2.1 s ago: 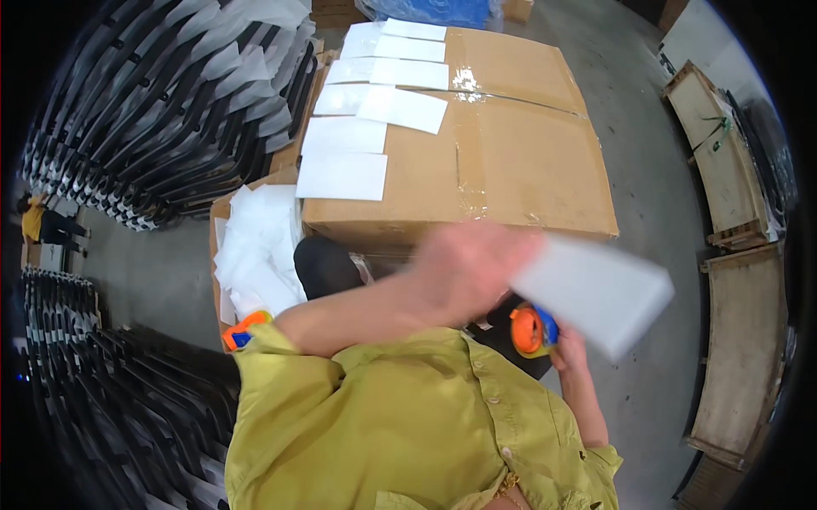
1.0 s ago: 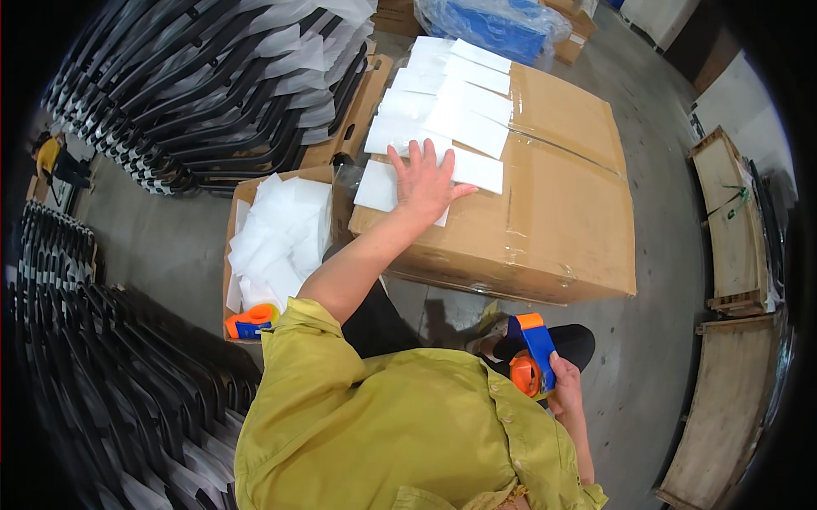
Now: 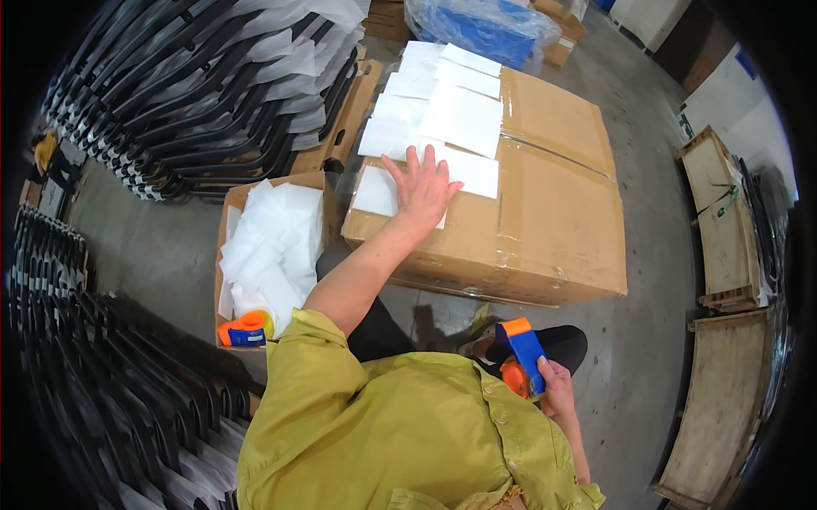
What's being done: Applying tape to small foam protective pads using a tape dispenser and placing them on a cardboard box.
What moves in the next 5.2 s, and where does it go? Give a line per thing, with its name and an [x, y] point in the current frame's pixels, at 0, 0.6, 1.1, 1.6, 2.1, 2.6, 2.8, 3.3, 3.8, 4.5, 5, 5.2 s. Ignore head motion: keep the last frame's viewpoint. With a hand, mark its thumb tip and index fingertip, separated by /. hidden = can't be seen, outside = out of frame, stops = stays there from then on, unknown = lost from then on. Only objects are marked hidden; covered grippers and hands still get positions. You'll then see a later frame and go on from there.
blue and orange tape dispenser with thin roll: [522, 358] [524, 359] [521, 353] [511, 347] [518, 357] [512, 356] [506, 352] [509, 363] [497, 352] [512, 359] [537, 380] [539, 373]
bunch of white foam pads: hidden hidden hidden hidden [276, 265] [259, 272] [239, 275] [256, 267] [224, 275] [323, 156] [550, 167] [554, 165]
left hand: [456, 185]/[439, 170] [446, 231]/[435, 221] [370, 259]/[365, 253] [291, 293]/[267, 311] [281, 277]/[268, 273] [273, 279]/[260, 280] [250, 284]/[237, 277] [271, 290]/[245, 282] [231, 300]/[210, 292] [289, 159]/[290, 139] [541, 149]/[526, 121] [544, 166]/[539, 128]
right hand: [543, 358]/[529, 364] [543, 358]/[529, 363] [539, 348]/[528, 358] [525, 338]/[516, 349] [532, 354]/[526, 367] [526, 353]/[519, 365] [519, 347]/[514, 359] [522, 362]/[519, 377] [510, 347]/[508, 360] [526, 356]/[518, 368] [550, 385]/[537, 392] [552, 380]/[539, 386]

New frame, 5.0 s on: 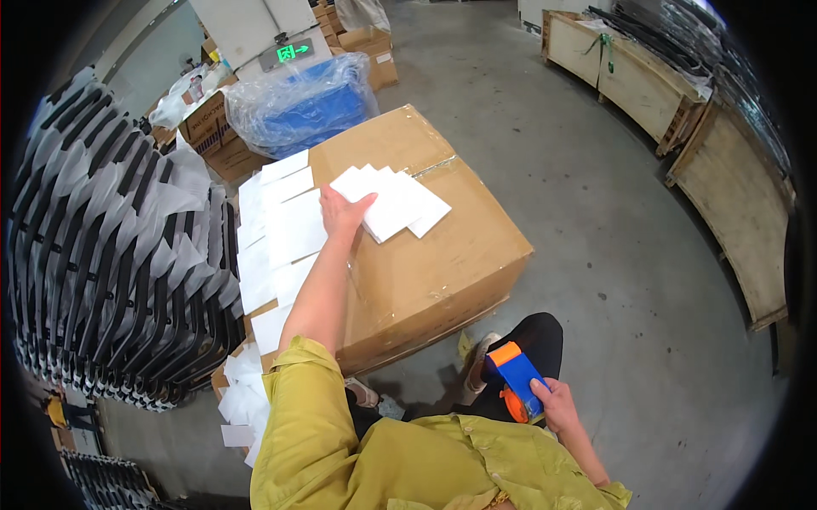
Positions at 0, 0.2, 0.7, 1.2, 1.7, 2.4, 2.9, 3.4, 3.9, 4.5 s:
blue and orange tape dispenser with thin roll: [517, 381] [513, 375] [506, 371] [517, 376] [473, 392] [464, 363] [467, 389] [489, 362] [480, 384] [488, 385]
white foam pad: hidden hidden hidden [382, 281] [380, 305] [380, 305] [374, 320] [511, 479] [297, 350] [293, 341]
left hand: [371, 195]/[346, 183] [383, 206]/[358, 179] [393, 222]/[378, 199] [392, 303]/[393, 279] [438, 351]/[437, 355] [358, 310]/[356, 308] [406, 331]/[412, 323] [468, 441]/[473, 432] [298, 367]/[279, 340] [301, 351]/[277, 336]
right hand: [532, 378]/[527, 390] [530, 373]/[524, 385] [521, 371]/[516, 382] [542, 389]/[534, 390] [500, 418]/[504, 412] [480, 363]/[480, 372] [489, 404]/[492, 406] [508, 359]/[501, 372] [497, 367]/[489, 379] [504, 369]/[498, 381]

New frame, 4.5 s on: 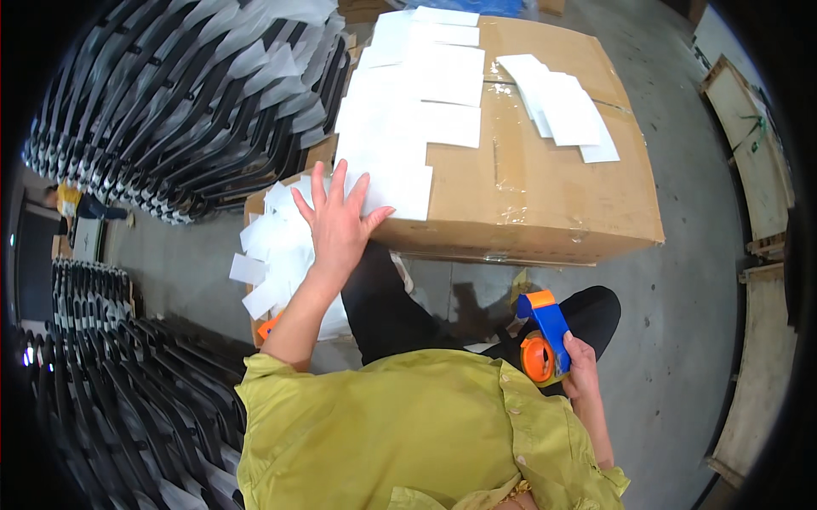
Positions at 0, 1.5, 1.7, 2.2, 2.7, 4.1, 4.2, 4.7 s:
blue and orange tape dispenser with thin roll: [544, 339] [560, 358] [556, 359] [541, 347] [546, 328] [543, 325] [543, 292] [537, 335]
white foam pad: hidden [527, 198] [527, 198] [527, 198] [529, 203] [561, 502] [613, 434] [439, 143]
left hand: [383, 209]/[363, 180] [560, 303]/[552, 319] [552, 300]/[550, 318] [532, 286]/[530, 299] [532, 164]/[521, 155] [549, 389]/[554, 388] [554, 365]/[567, 357] [406, 163]/[414, 132]
right hand: [569, 332]/[553, 340] [575, 393]/[575, 387] [568, 396]/[571, 386] [555, 386]/[558, 379] [565, 356]/[556, 363] [562, 330]/[549, 329] [577, 318]/[554, 322] [565, 331]/[547, 336]

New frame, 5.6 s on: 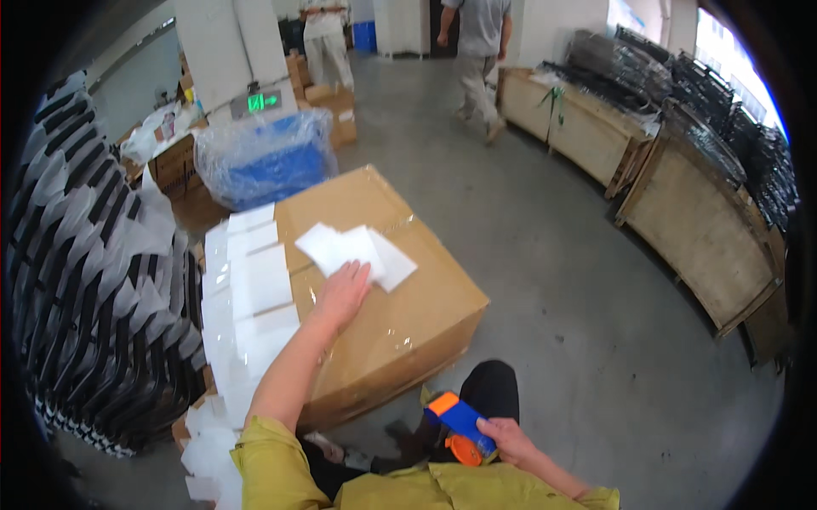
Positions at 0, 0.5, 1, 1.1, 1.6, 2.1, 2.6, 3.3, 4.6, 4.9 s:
blue and orange tape dispenser with thin roll: [462, 427] [472, 416] [447, 428] [447, 433] [417, 411] [432, 429] [449, 435] [445, 445] [463, 419] [477, 413]
white foam pad: [355, 255] [363, 331] [362, 331] [362, 331] [367, 336] [376, 352] [360, 332] [346, 342] [297, 379] [301, 379]
left hand: [362, 288]/[362, 264] [395, 372]/[391, 352] [404, 372]/[403, 374] [387, 353]/[386, 354] [350, 295]/[341, 280] [381, 365]/[399, 371] [381, 349]/[394, 348] [364, 360]/[378, 359] [283, 403]/[268, 376] [310, 404]/[275, 377]
right hand: [479, 419]/[470, 430] [495, 421]/[485, 424] [470, 450]/[473, 451] [467, 453]/[471, 454] [434, 412]/[427, 422] [452, 438]/[451, 445] [466, 455]/[469, 458] [461, 473]/[468, 461] [482, 411]/[476, 423] [499, 411]/[487, 418]

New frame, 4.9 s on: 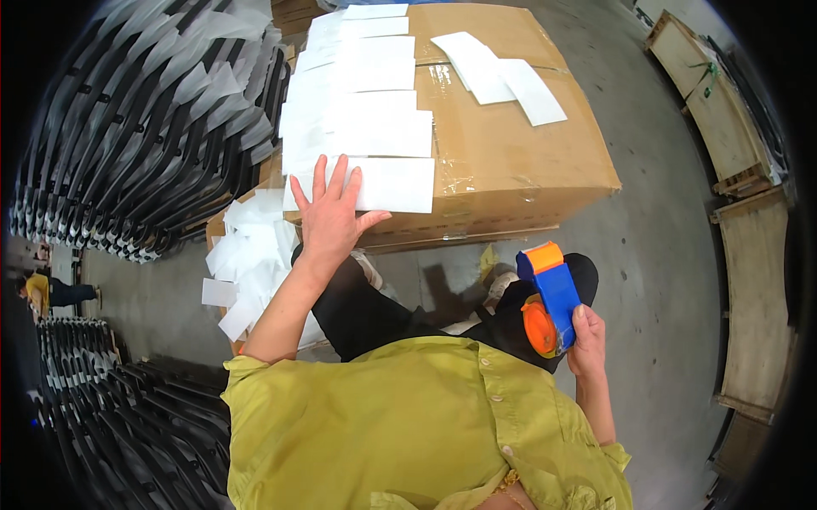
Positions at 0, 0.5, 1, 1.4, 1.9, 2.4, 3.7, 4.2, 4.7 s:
blue and orange tape dispenser with thin roll: [549, 300] [523, 252] [283, 352] [282, 309] [214, 236] [232, 240] stops
blue and orange tape dispenser with full yellow roll: [253, 348] [253, 348] [253, 348] [253, 348] [253, 348] [258, 340] [246, 300] [582, 260] [661, 263]
left hand: [384, 216]/[353, 173] [456, 345]/[451, 288] [294, 363]/[292, 367] [289, 314]/[281, 322] [219, 241]/[208, 245] [250, 357]/[247, 356] [274, 367]/[264, 286] [477, 274]/[537, 246] [550, 208]/[553, 183]
right hand: [578, 308]/[560, 310] [528, 330]/[521, 288] [376, 346]/[365, 329] [442, 316]/[441, 305] [473, 326]/[476, 318] [472, 318]/[472, 311] [419, 302]/[410, 286] [562, 345]/[547, 246] [677, 301]/[664, 260]

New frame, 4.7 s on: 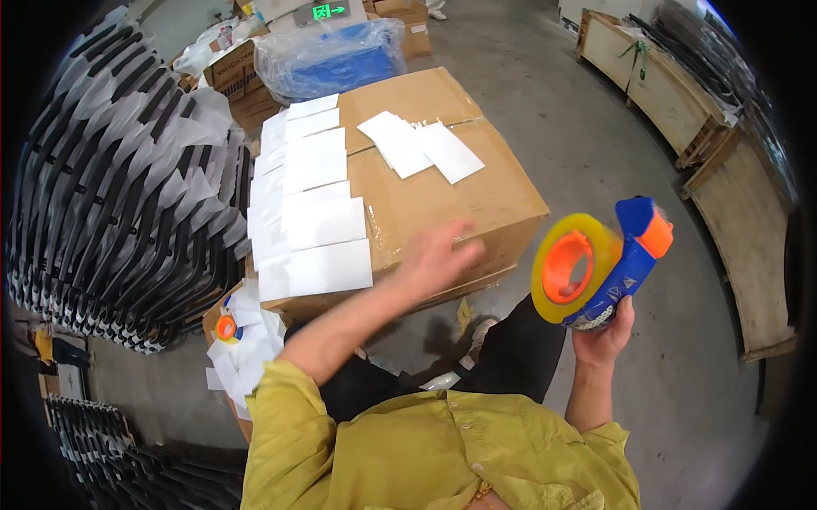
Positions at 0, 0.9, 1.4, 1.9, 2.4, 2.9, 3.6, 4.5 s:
blue and orange tape dispenser with full yellow roll: [600, 268] [534, 345] [499, 361] [488, 357] [480, 344] [477, 332] [499, 368] [495, 360]
white foam pad: [449, 152] [427, 215] [422, 228] [422, 228] [430, 226] [426, 231] [506, 242] [512, 265]
left hand: [476, 255]/[474, 231] [434, 256]/[446, 232] [480, 318]/[482, 319] [468, 305]/[466, 312] [420, 192]/[417, 190] [394, 209]/[394, 201] [483, 291]/[487, 289] [489, 331]/[492, 316]
right hand: [619, 299]/[598, 265] [546, 376]/[538, 344] [514, 386]/[516, 364] [498, 394]/[498, 365] [492, 362]/[489, 355] [488, 338]/[481, 338] [515, 374]/[504, 366] [508, 350]/[495, 356]

